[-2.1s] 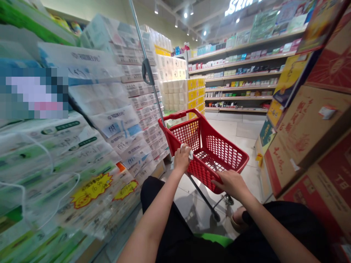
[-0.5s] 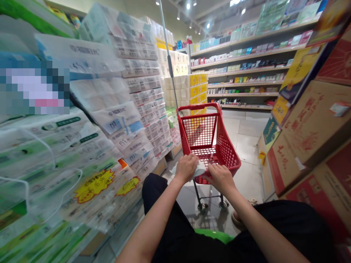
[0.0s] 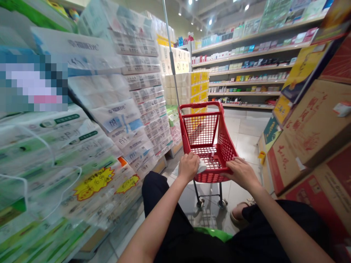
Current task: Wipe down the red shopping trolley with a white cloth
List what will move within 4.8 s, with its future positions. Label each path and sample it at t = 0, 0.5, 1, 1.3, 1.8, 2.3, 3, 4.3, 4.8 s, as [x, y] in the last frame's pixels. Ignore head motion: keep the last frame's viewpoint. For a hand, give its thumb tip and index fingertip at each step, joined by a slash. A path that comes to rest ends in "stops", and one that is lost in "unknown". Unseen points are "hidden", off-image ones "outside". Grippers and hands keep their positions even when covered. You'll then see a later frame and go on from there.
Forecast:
white cloth: [201, 167] [204, 173] [202, 174] [208, 173] [196, 171] [213, 166] [230, 159] [219, 175] [224, 164]
left hand: [199, 159]/[199, 160] [203, 170]/[202, 169] [201, 172]/[200, 168] [208, 172]/[205, 169] [195, 169]/[194, 166] [210, 166]/[209, 159] [211, 168]/[204, 164] [206, 170]/[200, 165] [210, 169]/[203, 165]
right hand: [224, 172]/[230, 170] [217, 174]/[221, 174] [219, 173]/[223, 173] [215, 173]/[218, 171] [213, 173]/[218, 171] [214, 168]/[211, 158] [231, 159]/[230, 151] [220, 171]/[215, 161] [227, 161]/[223, 154]

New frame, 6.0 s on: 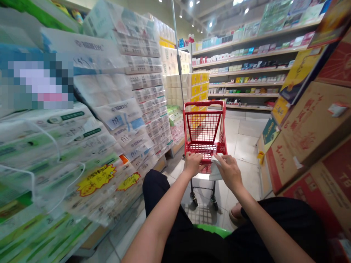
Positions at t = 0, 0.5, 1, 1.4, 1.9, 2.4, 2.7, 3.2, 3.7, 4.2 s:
red shopping trolley: [205, 140] [207, 141] [209, 142] [212, 142] [215, 142] stops
white cloth: [215, 167] [222, 168] [221, 160] [212, 167] [225, 153] [208, 169] [218, 158] [206, 166] [216, 152] [200, 163]
left hand: [208, 165]/[202, 162] [209, 168]/[204, 163] [204, 161]/[199, 163] [211, 167]/[209, 163] [211, 170]/[210, 165] [204, 167]/[205, 160] [212, 169]/[207, 158] [205, 167]/[201, 160] [209, 167]/[201, 160] [197, 164]/[197, 155]
right hand: [218, 164]/[215, 156] [224, 164]/[220, 158] [223, 156]/[221, 152] [214, 165]/[212, 160] [227, 151]/[224, 148] [208, 164]/[206, 161] [217, 155]/[216, 153] [207, 161]/[206, 159] [215, 149]/[215, 147] [200, 158]/[200, 156]

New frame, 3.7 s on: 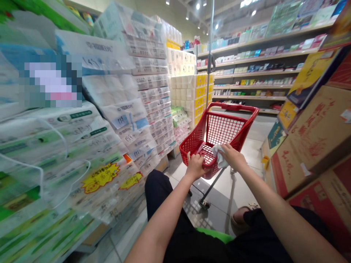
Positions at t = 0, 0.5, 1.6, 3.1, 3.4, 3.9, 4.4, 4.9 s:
red shopping trolley: [218, 142] [220, 142] [224, 144] [225, 146] [228, 146] [230, 147] stops
white cloth: [219, 155] [203, 165] [206, 164] [216, 157] [202, 163] [235, 153] [215, 163] [207, 165]
left hand: [212, 170]/[205, 162] [200, 166]/[200, 157] [203, 166]/[199, 163] [195, 165]/[196, 159] [198, 162]/[196, 159] [198, 163]/[196, 159] [202, 165]/[200, 161] [204, 164]/[202, 160]
right hand: [219, 151]/[219, 149] [203, 160]/[203, 158] [208, 161]/[205, 157] [219, 153]/[219, 151] [208, 160]/[203, 153] [240, 151]/[235, 143] [220, 160]/[214, 152] [214, 166]/[208, 155]

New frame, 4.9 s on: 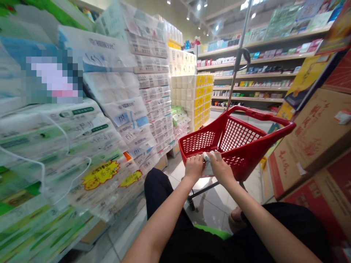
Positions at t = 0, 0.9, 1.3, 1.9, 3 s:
red shopping trolley: [231, 145] [230, 143] [224, 142] [217, 142] [211, 141]
white cloth: [207, 164] [219, 159] [212, 164] [217, 161] [211, 162]
left hand: [205, 163]/[203, 159] [209, 166]/[203, 161] [210, 167]/[205, 162] [198, 164]/[195, 157] [211, 165]/[210, 160]
right hand: [214, 165]/[208, 154] [226, 161]/[220, 149] [218, 165]/[212, 155] [221, 160]/[218, 151] [216, 168]/[212, 156]

